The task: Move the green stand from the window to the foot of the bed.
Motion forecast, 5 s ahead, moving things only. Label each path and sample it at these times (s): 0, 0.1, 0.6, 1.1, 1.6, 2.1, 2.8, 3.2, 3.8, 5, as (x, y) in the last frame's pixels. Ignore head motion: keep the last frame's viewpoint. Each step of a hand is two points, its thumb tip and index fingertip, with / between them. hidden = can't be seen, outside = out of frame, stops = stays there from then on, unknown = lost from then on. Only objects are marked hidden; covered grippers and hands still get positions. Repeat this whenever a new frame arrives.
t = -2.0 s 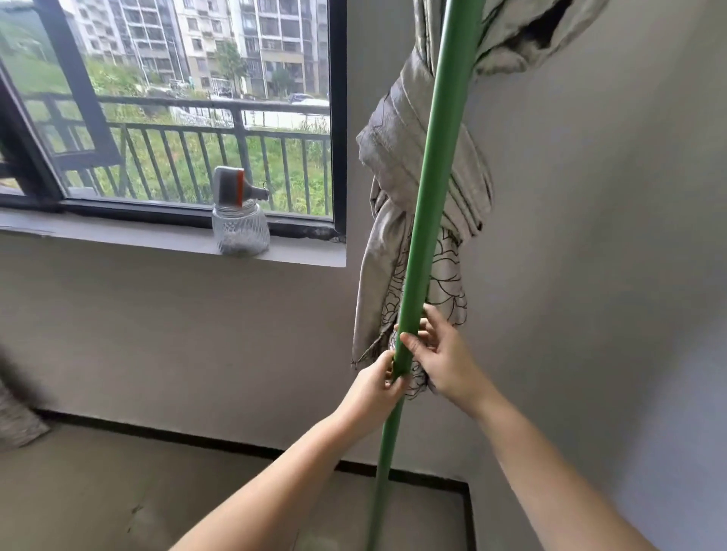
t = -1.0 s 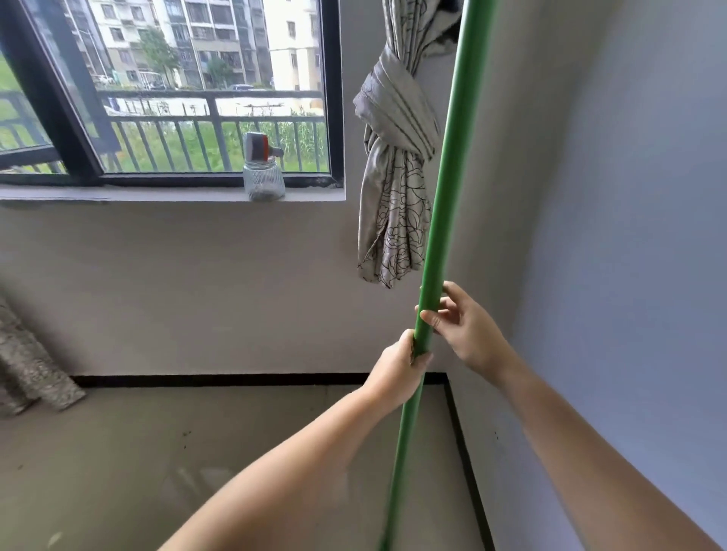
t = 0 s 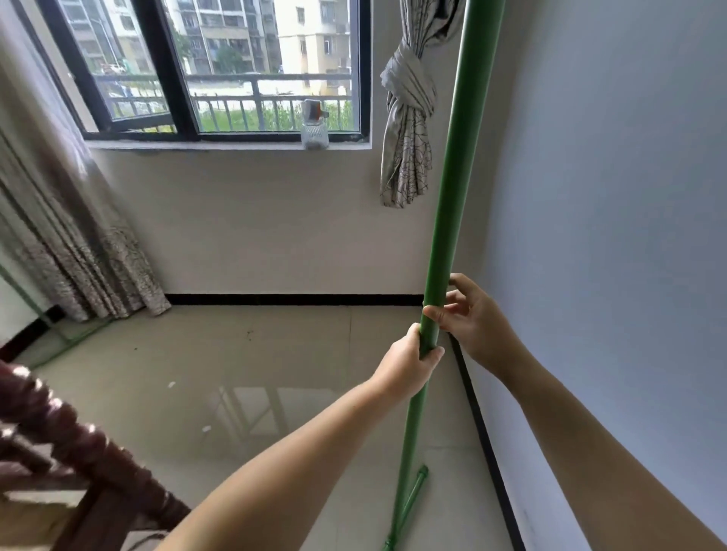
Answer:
green metal clothes stand: (438, 273) (440, 302) outside hidden hidden hidden hidden hidden hidden (114, 304)
left hand: (441, 347)/(431, 343) (445, 372)/(433, 367) outside unknown
right hand: (424, 311)/(426, 292) (423, 339)/(428, 317) outside unknown

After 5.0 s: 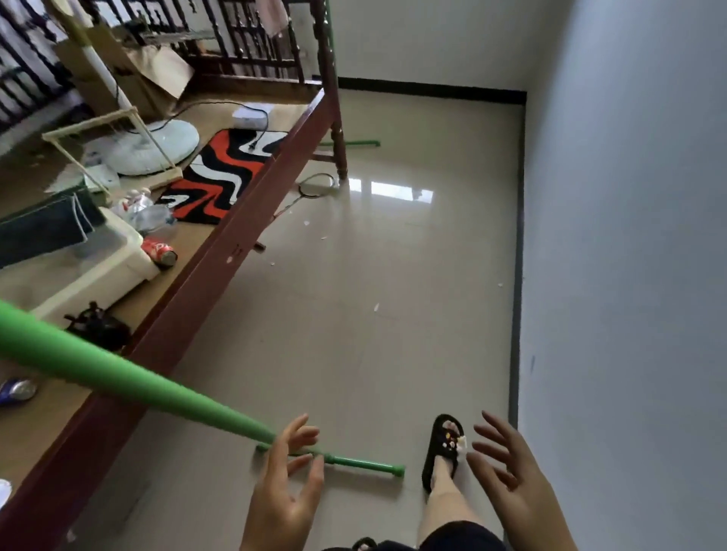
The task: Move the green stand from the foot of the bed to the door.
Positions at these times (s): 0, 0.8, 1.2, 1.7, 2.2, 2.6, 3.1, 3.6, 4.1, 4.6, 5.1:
green metal clothes stand: (148, 389) (148, 389) (148, 389) (148, 389) (148, 389) (148, 389) (148, 389) (148, 389) outside outside outside
left hand: (323, 466)/(318, 420) (449, 189)/(453, 157) (440, 78)/(437, 61) (445, 30)/(441, 18) (425, 3)/outside outside outside outside outside outside outside
right hand: (463, 460)/(475, 419) (550, 200)/(558, 177) (522, 93)/(529, 73) (521, 32)/(526, 17) outside outside outside outside outside outside outside

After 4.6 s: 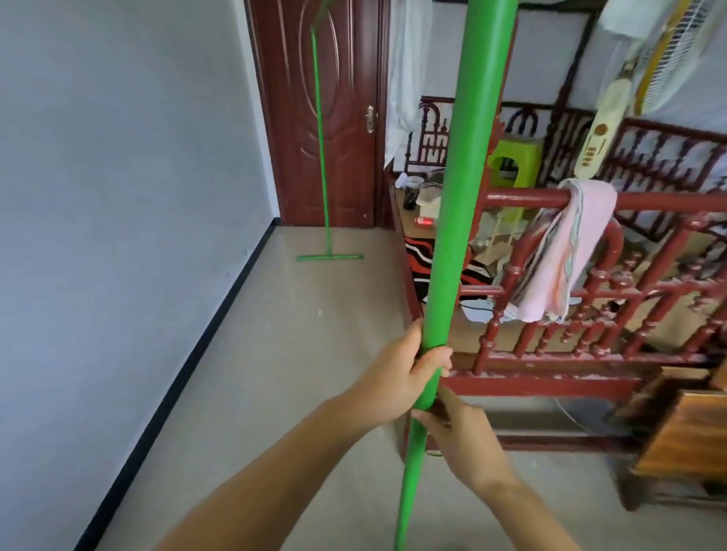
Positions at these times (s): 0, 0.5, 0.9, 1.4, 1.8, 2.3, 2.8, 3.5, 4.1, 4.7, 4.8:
green metal clothes stand: (446, 273) (196, 290) outside outside hidden hidden (287, 198) stops
left hand: (448, 346)/(451, 345) (52, 404)/(52, 412) outside unknown
right hand: (415, 413)/(416, 400) (69, 484)/(93, 467) outside unknown

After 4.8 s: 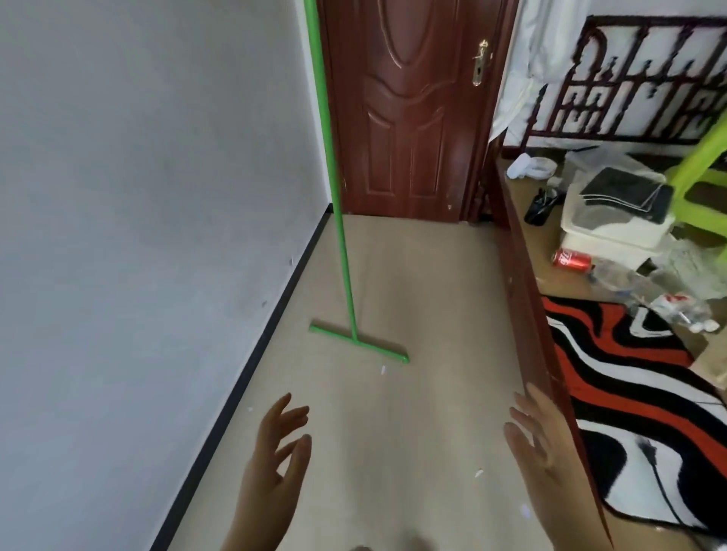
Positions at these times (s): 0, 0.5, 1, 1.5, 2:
green metal clothes stand: (335, 193) (335, 193) (335, 193) (218, 187) (168, 189)
left hand: (308, 446)/(303, 402) (339, 220)/(334, 197) (327, 115)/(317, 99) (305, 104)/(301, 106) (262, 101)/(258, 102)
right hand: (506, 436)/(520, 390) (434, 198)/(437, 186) (346, 132)/(339, 121) (312, 139)/(309, 144) (272, 140)/(276, 142)

